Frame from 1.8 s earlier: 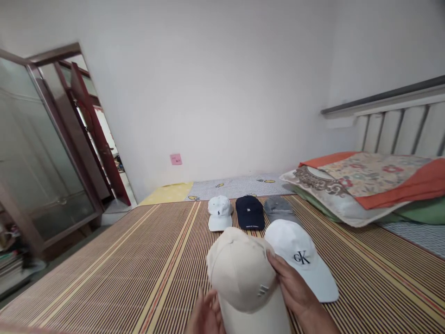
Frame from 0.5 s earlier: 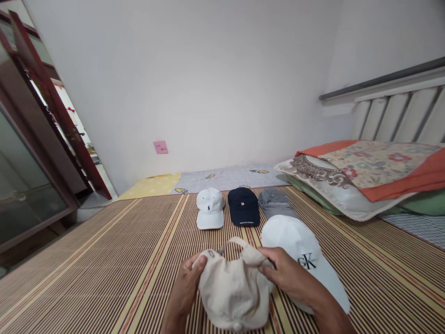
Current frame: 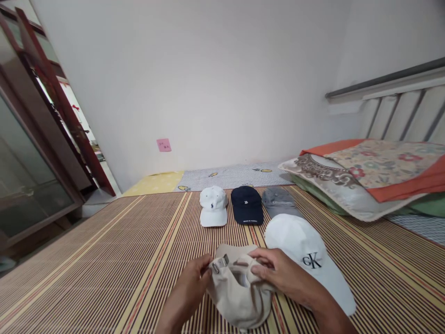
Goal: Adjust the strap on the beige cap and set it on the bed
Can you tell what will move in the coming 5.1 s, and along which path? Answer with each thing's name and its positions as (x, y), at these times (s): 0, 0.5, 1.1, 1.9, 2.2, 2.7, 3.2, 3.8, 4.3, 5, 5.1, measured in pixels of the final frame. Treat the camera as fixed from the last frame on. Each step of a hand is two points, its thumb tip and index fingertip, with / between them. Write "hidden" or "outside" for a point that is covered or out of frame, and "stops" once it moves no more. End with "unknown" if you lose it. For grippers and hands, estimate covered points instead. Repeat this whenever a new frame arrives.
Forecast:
beige baseball cap: (241, 289) (242, 296) (244, 289) (245, 287) (243, 288) (246, 292) (248, 293) (248, 292) (247, 290) (250, 292) (251, 291)
left hand: (216, 269)/(217, 279) (232, 276)/(230, 284) (231, 277)/(231, 284) (225, 275)/(227, 279) (225, 275)/(228, 280) (231, 279)/(234, 289) (236, 278)/(233, 292) (237, 275)/(233, 290) (233, 273)/(229, 289) (218, 256)/(224, 270) (219, 271)/(222, 272)
right hand: (252, 271)/(247, 268) (247, 271)/(239, 253) (252, 245)/(245, 245) (236, 272)/(248, 290) (236, 276)/(248, 294) (245, 287)/(257, 298) (243, 287)/(253, 298) (250, 286)/(258, 294) (253, 274)/(249, 276) (255, 271)/(267, 287) (255, 270)/(268, 286)

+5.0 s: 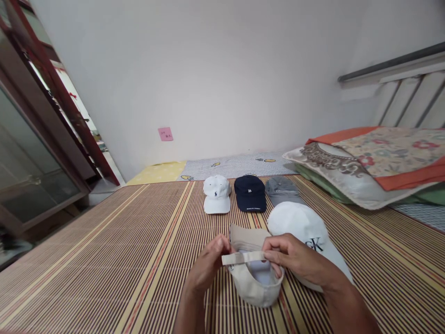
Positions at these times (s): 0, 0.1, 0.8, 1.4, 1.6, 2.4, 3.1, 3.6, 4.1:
beige baseball cap: (254, 271) (255, 271) (259, 273) (258, 275) (257, 275) (259, 276) stops
left hand: (223, 239)/(229, 252) (225, 252)/(227, 253) (246, 261)/(240, 257) (248, 259)/(243, 263) (247, 255)/(241, 261) (250, 258)/(243, 264) stops
right hand: (260, 253)/(270, 267) (260, 252)/(271, 267) (258, 258)/(266, 267) (254, 259)/(260, 270) (255, 260)/(261, 268) (254, 259)/(260, 265) (255, 263)/(261, 268) (254, 262)/(261, 268) (252, 259)/(262, 268)

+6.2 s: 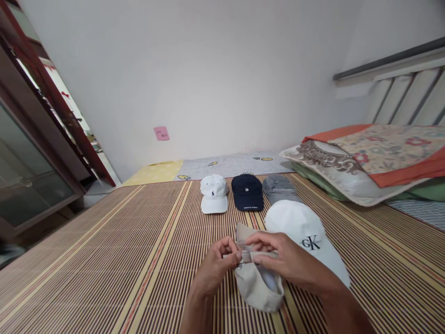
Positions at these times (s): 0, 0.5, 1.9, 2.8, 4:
beige baseball cap: (257, 275) (255, 272) (256, 267) (253, 267) (252, 262)
left hand: (245, 254)/(235, 258) (236, 259)/(232, 253) (239, 262)/(236, 251) (235, 256)/(232, 264) (226, 245)/(221, 250)
right hand: (257, 259)/(247, 253) (264, 259)/(263, 258) (262, 248)/(262, 248) (259, 245)/(258, 246) (262, 237)/(262, 238)

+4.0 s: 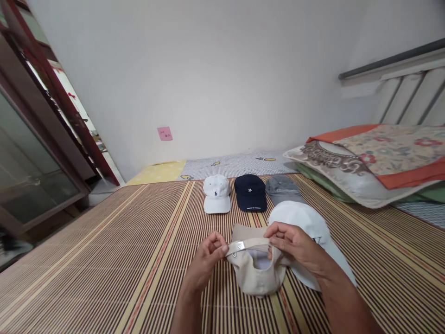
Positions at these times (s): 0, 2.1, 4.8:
beige baseball cap: (257, 263) (246, 274) (238, 249)
left hand: (230, 245)/(225, 250) (202, 239)/(215, 235) (210, 232)/(211, 233)
right hand: (267, 238)/(266, 239) (266, 235)/(244, 239) (256, 220)/(253, 218)

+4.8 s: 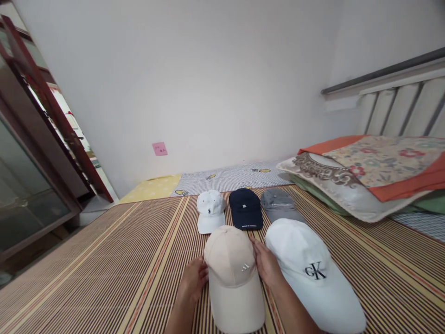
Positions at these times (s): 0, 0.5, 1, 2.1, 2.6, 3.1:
left hand: (204, 257)/(205, 258) (212, 259)/(208, 250) (197, 262)/(194, 261) (172, 331)/(171, 307) stops

